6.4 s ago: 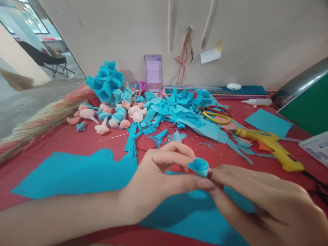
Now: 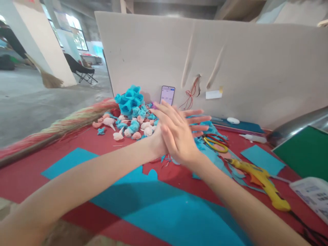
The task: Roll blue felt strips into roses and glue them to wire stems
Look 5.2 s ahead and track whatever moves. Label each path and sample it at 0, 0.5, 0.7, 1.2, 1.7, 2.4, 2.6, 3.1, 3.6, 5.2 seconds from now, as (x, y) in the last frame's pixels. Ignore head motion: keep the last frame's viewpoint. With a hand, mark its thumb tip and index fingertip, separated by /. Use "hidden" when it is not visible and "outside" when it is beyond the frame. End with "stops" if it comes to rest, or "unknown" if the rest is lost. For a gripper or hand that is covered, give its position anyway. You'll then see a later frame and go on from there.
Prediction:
small rolled blue rose: (196, 176) (196, 176) (196, 176) (202, 170) (209, 161) (206, 172) (206, 170) (210, 186) (213, 189) hidden
right hand: (165, 121)/(153, 100) (202, 160)/(205, 163) (206, 176)/(212, 180) (212, 168)/(209, 172) (195, 168)/(190, 168) (194, 177)/(191, 193) (193, 179)/(190, 194) (193, 179)/(188, 193) (197, 172)/(189, 187) unknown

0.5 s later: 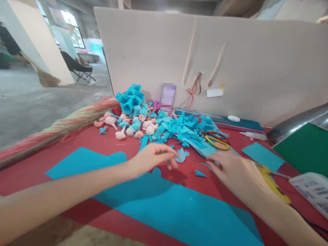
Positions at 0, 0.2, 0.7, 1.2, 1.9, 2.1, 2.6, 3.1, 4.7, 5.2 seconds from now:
small rolled blue rose: (199, 174) (199, 174) (206, 167) (214, 159) (211, 169) (211, 167) (216, 183) (218, 186) hidden hidden
left hand: (176, 154)/(180, 159) (180, 180)/(186, 188) (187, 179)/(188, 179) (207, 163)/(209, 157) (213, 180)/(209, 170) (215, 180)/(208, 180) (213, 179)/(213, 180) (214, 176)/(215, 175) (155, 163)/(162, 165) (154, 173)/(156, 175)
right hand: (206, 158)/(208, 161) (210, 173)/(216, 177) (217, 165)/(214, 169) (201, 165)/(196, 166) (200, 174)/(198, 189) (200, 176)/(197, 191) (200, 177)/(196, 190) (204, 169)/(196, 184) unknown

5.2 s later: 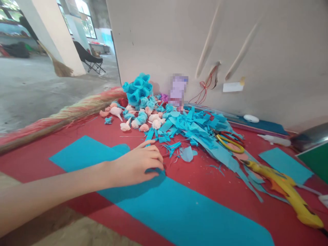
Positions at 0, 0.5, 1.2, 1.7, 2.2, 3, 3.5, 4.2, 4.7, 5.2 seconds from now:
small rolled blue rose: hidden hidden (199, 153) (200, 153) (201, 152) (203, 151) (202, 154) (184, 171) stops
left hand: (160, 171)/(161, 174) (161, 169)/(161, 173) (163, 169)/(166, 171) (165, 175)/(190, 164) (182, 176)/(159, 191) unknown

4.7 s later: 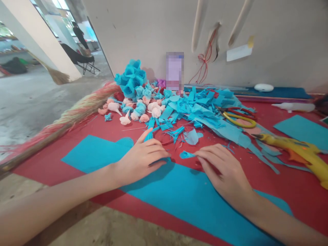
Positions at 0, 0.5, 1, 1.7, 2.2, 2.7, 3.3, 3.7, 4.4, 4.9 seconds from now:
right hand: (201, 156)/(194, 158) (201, 157)/(194, 157) (202, 157)/(194, 158) (203, 155)/(194, 156) (200, 158)/(198, 155) (199, 159)/(199, 155) (203, 150)/(197, 151) stops

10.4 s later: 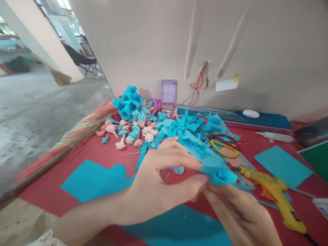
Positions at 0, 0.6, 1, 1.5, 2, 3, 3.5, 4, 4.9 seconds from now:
small rolled blue rose: (223, 177) (220, 175) (215, 176) (211, 174) (206, 172) (202, 173) (210, 170) (215, 171) (223, 185)
small blue felt petal: (210, 171) (208, 175) (206, 175) (215, 177) (211, 172) (209, 175) (210, 170) (215, 171) (231, 187)
left hand: (208, 176)/(213, 185) (214, 188)/(212, 182) (211, 189)/(209, 183) (207, 185)/(208, 186) (201, 182)/(205, 184) (187, 176)/(192, 180) (189, 169)/(201, 178) (209, 179)/(214, 185) (214, 194)/(215, 197)
right hand: (209, 189)/(195, 187) (211, 189)/(208, 205) (208, 189)/(209, 206) (206, 191)/(205, 193) (207, 190)/(208, 190) (209, 188)/(200, 179) (204, 184)/(200, 176) (217, 194)/(215, 182) (205, 198)/(207, 183)

